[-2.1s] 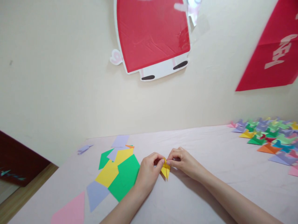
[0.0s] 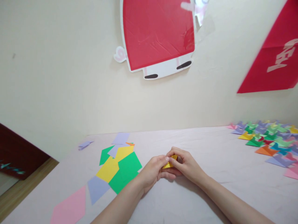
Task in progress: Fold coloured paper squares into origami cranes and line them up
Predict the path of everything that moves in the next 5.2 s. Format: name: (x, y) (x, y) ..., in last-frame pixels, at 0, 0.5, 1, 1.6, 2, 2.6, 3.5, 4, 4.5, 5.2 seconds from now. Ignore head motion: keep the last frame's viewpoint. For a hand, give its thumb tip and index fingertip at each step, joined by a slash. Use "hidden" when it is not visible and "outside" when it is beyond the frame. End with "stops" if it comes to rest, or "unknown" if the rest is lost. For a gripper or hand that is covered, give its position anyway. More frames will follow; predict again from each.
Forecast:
left hand: (174, 160)/(179, 163) (174, 158)/(173, 161) (174, 159)/(173, 160) (171, 157)/(171, 160) (171, 157)/(171, 159) (170, 156)/(170, 160) (169, 155)/(168, 162) (168, 158)/(170, 163) (159, 173)/(166, 163) (166, 169)/(167, 169)
right hand: (168, 158)/(167, 162) (170, 156)/(167, 159) (170, 156)/(167, 160) (170, 155)/(167, 159) (169, 154)/(172, 159) (169, 154)/(172, 159) (177, 145)/(177, 154) (169, 154)/(171, 162) (169, 159)/(171, 163) (171, 164)/(170, 167)

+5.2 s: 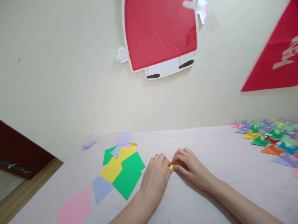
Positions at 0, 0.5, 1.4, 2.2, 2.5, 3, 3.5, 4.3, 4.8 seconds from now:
left hand: (170, 168)/(170, 168) (171, 166)/(170, 169) (172, 170)/(174, 167) (173, 181)/(175, 169) (172, 181)/(175, 170) (167, 182)/(171, 170) (166, 182)/(171, 166) (166, 179)/(169, 169) (174, 171)/(172, 165)
right hand: (175, 164)/(174, 167) (176, 162)/(177, 167) (177, 160)/(176, 163) (181, 159)/(176, 159) (180, 157)/(177, 158) (177, 159)/(171, 150) (178, 159)/(172, 149) (186, 159)/(174, 153) (183, 169)/(176, 169)

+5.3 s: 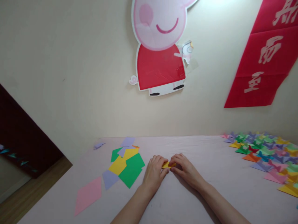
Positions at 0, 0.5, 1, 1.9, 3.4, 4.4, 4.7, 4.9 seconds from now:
left hand: (169, 169)/(169, 165) (167, 168)/(169, 165) (168, 167)/(169, 165) (168, 168)/(170, 164) (169, 166)/(170, 164) (169, 163)/(168, 167) (169, 163)/(168, 167) (166, 161)/(167, 166)
right hand: (172, 167)/(170, 168) (174, 167)/(170, 168) (172, 167)/(171, 169) (174, 167)/(171, 169) (174, 166)/(172, 167) (170, 162)/(171, 166) (171, 161)/(173, 166) (175, 158)/(176, 163)

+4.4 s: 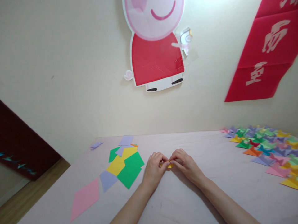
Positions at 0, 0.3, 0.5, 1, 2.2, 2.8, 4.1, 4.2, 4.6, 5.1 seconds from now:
yellow folded origami paper: (169, 165) (170, 165) (170, 163) (169, 164) (167, 155) (169, 163) (168, 161) stops
right hand: (170, 160)/(171, 164) (171, 159)/(173, 164) (175, 156)/(176, 161) (170, 158)/(172, 164) (169, 155)/(169, 159) (170, 155)/(171, 161) (170, 157)/(171, 159) stops

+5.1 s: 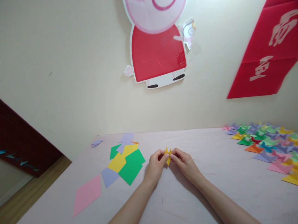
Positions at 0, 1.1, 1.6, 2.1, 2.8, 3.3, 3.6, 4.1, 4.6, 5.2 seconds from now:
yellow folded origami paper: (169, 157) (170, 159) (172, 160) (173, 161) (173, 159) (174, 162) (175, 162) (171, 158) stops
left hand: (169, 154)/(169, 157) (168, 155)/(168, 157) (168, 156)/(166, 156) (169, 157)/(166, 154) (170, 156)/(170, 159) (171, 157)/(171, 162) (173, 159)/(173, 162) (167, 154)/(168, 158) stops

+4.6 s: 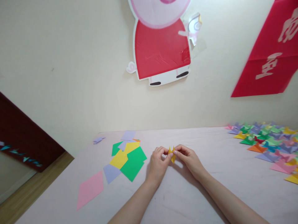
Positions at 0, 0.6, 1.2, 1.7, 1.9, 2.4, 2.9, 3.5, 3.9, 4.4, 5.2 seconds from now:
left hand: (172, 153)/(171, 157) (170, 152)/(170, 156) (170, 152)/(169, 154) (170, 151)/(169, 154) (172, 152)/(170, 155) (170, 154)/(170, 157) (169, 152)/(168, 155) (174, 155)/(173, 159) (176, 157)/(173, 163) (174, 155)/(171, 161) (175, 159)/(173, 157)

